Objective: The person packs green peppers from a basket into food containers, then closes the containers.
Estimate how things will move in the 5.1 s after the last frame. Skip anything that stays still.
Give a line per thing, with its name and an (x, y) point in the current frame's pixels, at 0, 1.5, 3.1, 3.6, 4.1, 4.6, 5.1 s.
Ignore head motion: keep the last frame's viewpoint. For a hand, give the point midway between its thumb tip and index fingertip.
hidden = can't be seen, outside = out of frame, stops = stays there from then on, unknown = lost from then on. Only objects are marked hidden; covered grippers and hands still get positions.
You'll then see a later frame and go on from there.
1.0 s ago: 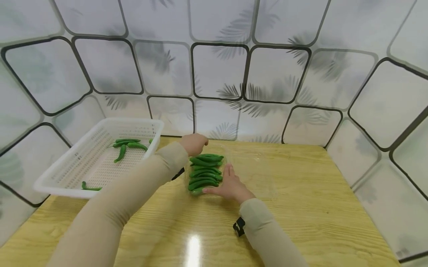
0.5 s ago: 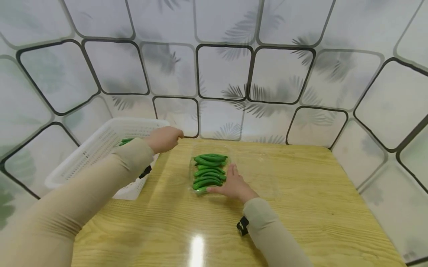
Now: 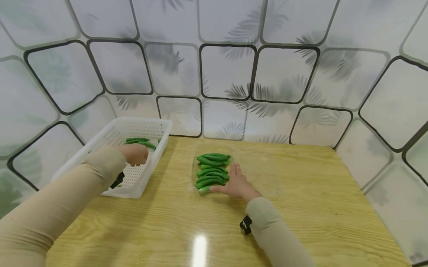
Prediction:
green pepper: hidden hidden (138, 178) (153, 164) (170, 150) (188, 134) (216, 154)
left hand: (144, 165) (140, 181) (135, 178) unknown

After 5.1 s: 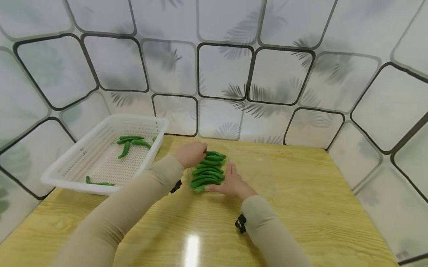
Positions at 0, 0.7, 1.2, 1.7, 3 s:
green pepper: (212, 154) (213, 158) (212, 162) (212, 163) (207, 167)
left hand: (205, 155) (206, 165) (205, 166) (206, 165) (210, 151)

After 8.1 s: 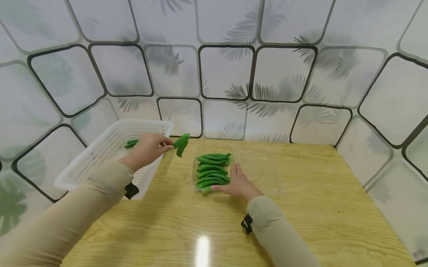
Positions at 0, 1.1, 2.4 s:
green pepper with bent tip: (181, 143) (214, 162) (220, 170)
left hand: (174, 147) (209, 165) (213, 173)

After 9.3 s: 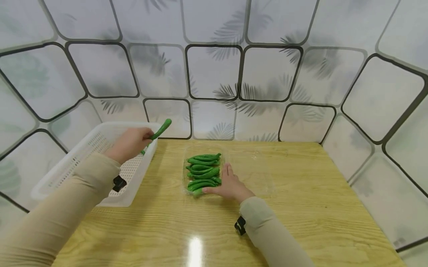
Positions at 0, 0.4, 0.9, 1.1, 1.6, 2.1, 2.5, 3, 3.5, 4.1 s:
curved green pepper: (161, 130) (179, 137) (200, 154) (205, 159) (206, 171) stops
left hand: (154, 140) (170, 147) (189, 163) (192, 168) (194, 177) stops

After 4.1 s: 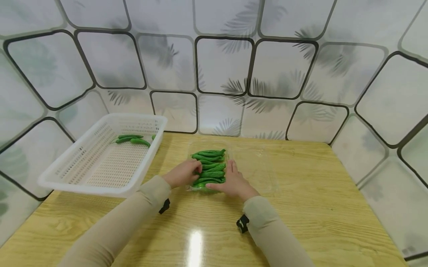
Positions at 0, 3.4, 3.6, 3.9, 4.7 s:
light green curved pepper: (140, 141) hidden (137, 144) (133, 141) (132, 127)
left hand: (200, 175) (135, 148) (131, 144) (125, 144) (124, 134)

